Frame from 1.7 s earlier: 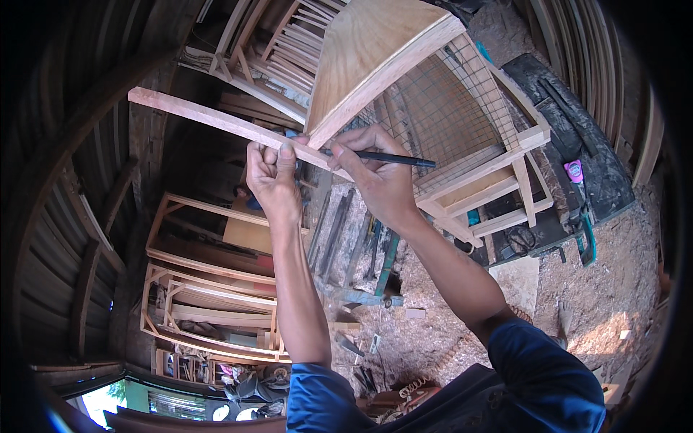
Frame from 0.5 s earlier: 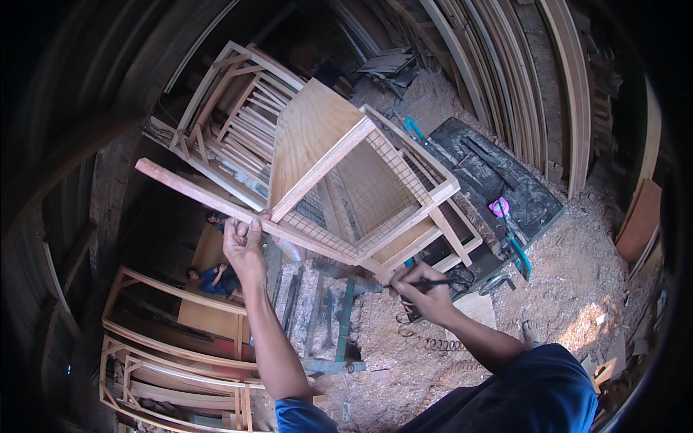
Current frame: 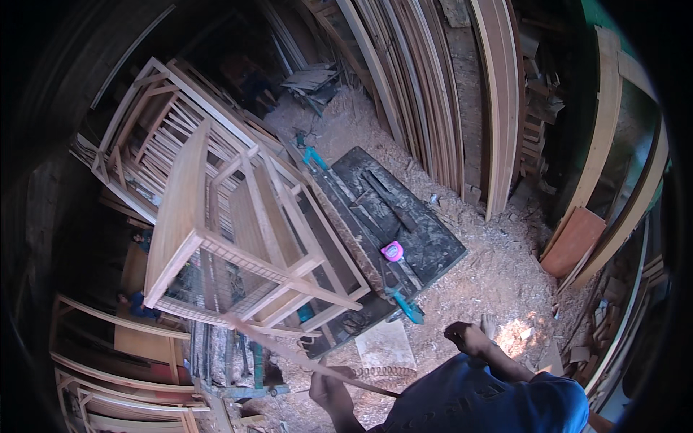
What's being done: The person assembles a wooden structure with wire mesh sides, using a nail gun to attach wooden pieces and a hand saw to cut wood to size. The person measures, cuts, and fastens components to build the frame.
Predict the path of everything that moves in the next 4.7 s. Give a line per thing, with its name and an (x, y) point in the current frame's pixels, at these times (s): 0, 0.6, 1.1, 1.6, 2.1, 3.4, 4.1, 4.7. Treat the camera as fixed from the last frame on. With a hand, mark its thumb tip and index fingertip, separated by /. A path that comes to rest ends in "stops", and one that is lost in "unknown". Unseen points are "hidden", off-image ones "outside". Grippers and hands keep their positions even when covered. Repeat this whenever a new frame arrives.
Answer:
long thin wooden strip: (309, 364) (406, 249) (339, 216) (399, 207) (424, 190) (404, 217) (366, 163) (356, 164)
black marking pen: (376, 297) (429, 252) (424, 248) (420, 243) (414, 238) stops
dark hand saw: (391, 202) (391, 202) (391, 202) (391, 202) (391, 202) (396, 183) (415, 114) (365, 131)
left hand: (327, 371)/(321, 356) (426, 261)/(416, 254) (371, 205)/(361, 202) (401, 206)/(395, 209) (452, 188)/(446, 191) (419, 214)/(408, 221) (366, 161)/(364, 164) (358, 159)/(355, 161)
right hand: (452, 338)/(448, 333) (435, 267)/(437, 259) (442, 219)/(437, 230) (407, 166)/(402, 174) (412, 165)/(413, 171) (409, 196)/(410, 200) (431, 121)/(432, 120) (384, 129)/(383, 131)

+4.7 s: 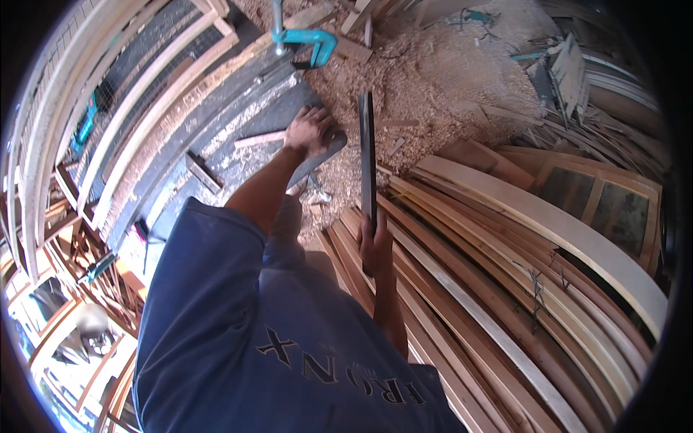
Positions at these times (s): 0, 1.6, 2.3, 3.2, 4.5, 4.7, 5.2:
long thin wooden strip: (323, 129) (187, 285) (173, 287) (176, 289) (169, 292) stops
dark hand saw: (368, 179) (211, 347) (164, 357) (156, 338) (143, 330) stops
left hand: (334, 134)/(332, 125) (188, 292)/(192, 291) (173, 289)/(174, 289) (175, 289)/(179, 287) (173, 293)/(175, 294) stops
right hand: (363, 219)/(368, 210) (232, 347)/(236, 343) (165, 350)/(169, 347) (153, 334)/(159, 332) (154, 321)/(157, 322) (151, 325)/(154, 324) (148, 328)/(151, 328)

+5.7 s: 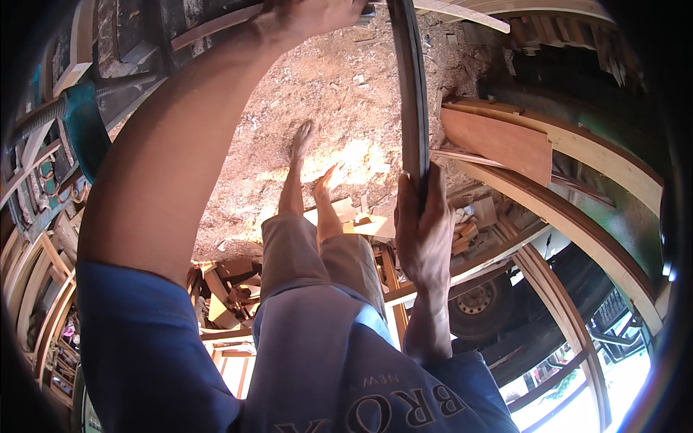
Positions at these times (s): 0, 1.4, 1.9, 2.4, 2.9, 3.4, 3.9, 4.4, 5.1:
dark hand saw: (415, 124) (411, 123) (406, 103) (411, 60) (406, 36) (409, 59) (410, 101) (415, 121) (406, 75)
left hand: outside (352, 11)/outside (353, 3)/outside (359, 2)/outside (353, 4)/outside (351, 6)/outside (354, 3)/outside stops
right hand: (407, 166)/(411, 167) (401, 179)/(407, 183) (398, 160)/(404, 159) (415, 111)/(418, 117) (411, 93)/(417, 98) (409, 118)/(417, 122) (408, 157)/(415, 163) (411, 165)/(416, 171) (404, 135)/(409, 143)

